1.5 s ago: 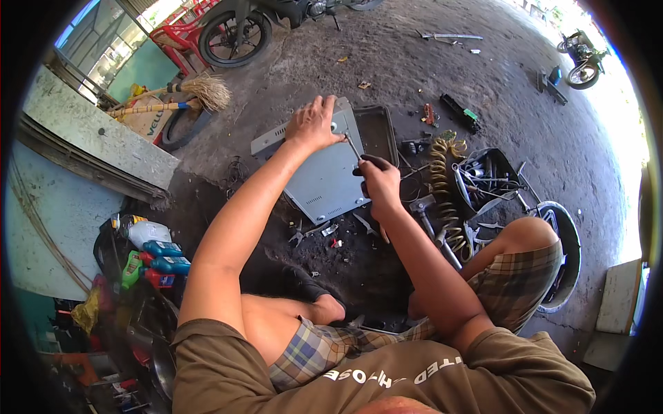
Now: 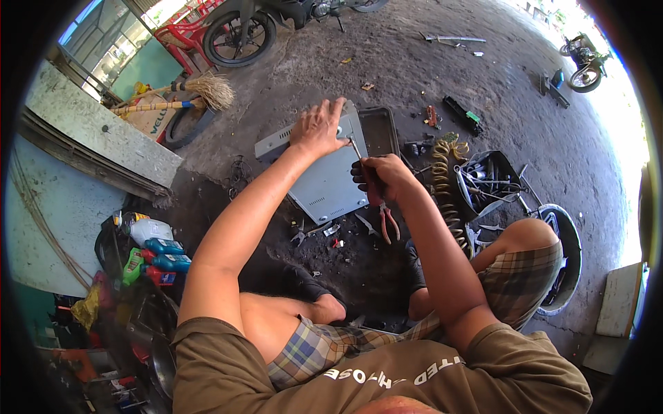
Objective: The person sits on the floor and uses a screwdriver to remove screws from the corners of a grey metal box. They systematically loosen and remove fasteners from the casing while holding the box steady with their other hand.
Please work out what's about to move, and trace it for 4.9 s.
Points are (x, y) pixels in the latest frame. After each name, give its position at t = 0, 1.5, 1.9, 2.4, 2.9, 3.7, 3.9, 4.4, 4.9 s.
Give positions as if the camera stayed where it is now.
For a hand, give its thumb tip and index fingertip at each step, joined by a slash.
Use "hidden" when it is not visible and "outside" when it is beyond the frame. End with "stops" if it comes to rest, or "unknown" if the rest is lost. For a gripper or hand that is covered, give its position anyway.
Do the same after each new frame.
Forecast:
red-handled screwdriver: (367, 173) (358, 178) (374, 185) (399, 180) (378, 211) (370, 194) stops
right hand: (360, 157)/(356, 167) (355, 140)/(354, 145) (371, 148)/(372, 154) (393, 150)/(396, 163) (373, 202)/(368, 207) (368, 196)/(369, 189) (367, 195)/(368, 188) (371, 194)/(366, 192) (372, 192)/(366, 193)

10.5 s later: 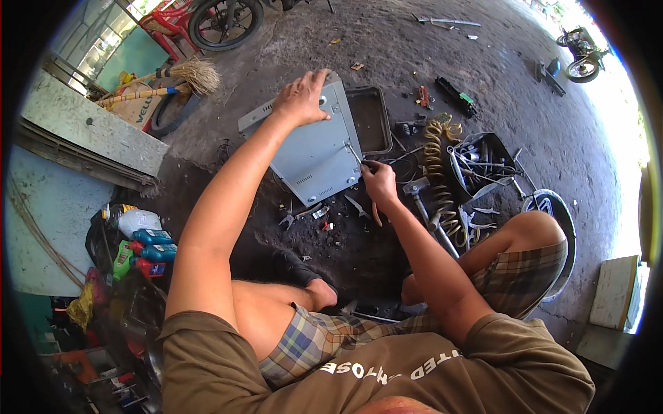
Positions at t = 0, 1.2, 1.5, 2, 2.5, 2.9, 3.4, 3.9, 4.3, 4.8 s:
right hand: (364, 165)/(364, 165) (359, 169)/(366, 167) (363, 169)/(367, 168) (363, 168)/(365, 169) (364, 166)/(362, 163) (365, 164)/(369, 166) (365, 164)/(372, 169) (355, 163)/(360, 170) (350, 155)/(354, 162) (348, 147)/(349, 154)

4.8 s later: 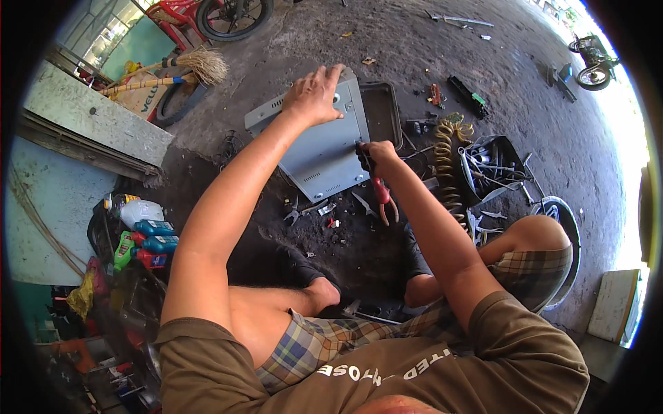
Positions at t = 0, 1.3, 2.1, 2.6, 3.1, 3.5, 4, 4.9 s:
red-handled screwdriver: (373, 175) (375, 189) (374, 189) (366, 178) (366, 178) (367, 177) stops
right hand: (357, 143)/(357, 150) (377, 155)/(378, 162) (367, 180)/(363, 183) (363, 181)/(365, 172) (363, 179)/(365, 170) (364, 177)/(366, 170) (369, 172)/(367, 168) (374, 166)/(370, 167)

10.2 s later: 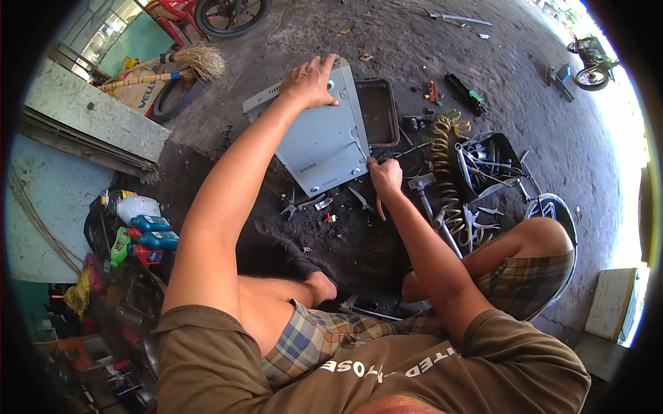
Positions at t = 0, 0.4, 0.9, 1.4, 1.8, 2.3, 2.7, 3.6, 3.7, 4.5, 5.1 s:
red-handled screwdriver: (372, 166) (371, 166) (370, 167) (367, 170) (369, 168) (371, 163) (370, 172) (368, 179) (373, 172) stops
right hand: (371, 159)/(375, 170) (363, 162)/(365, 164) (368, 159)/(370, 161) (361, 160)/(364, 170) (358, 168)/(367, 162) (362, 156)/(363, 158) (362, 153)/(358, 155) (359, 149)/(358, 154) (365, 152)/(366, 158) (360, 151)/(360, 153) (361, 151)/(358, 155)

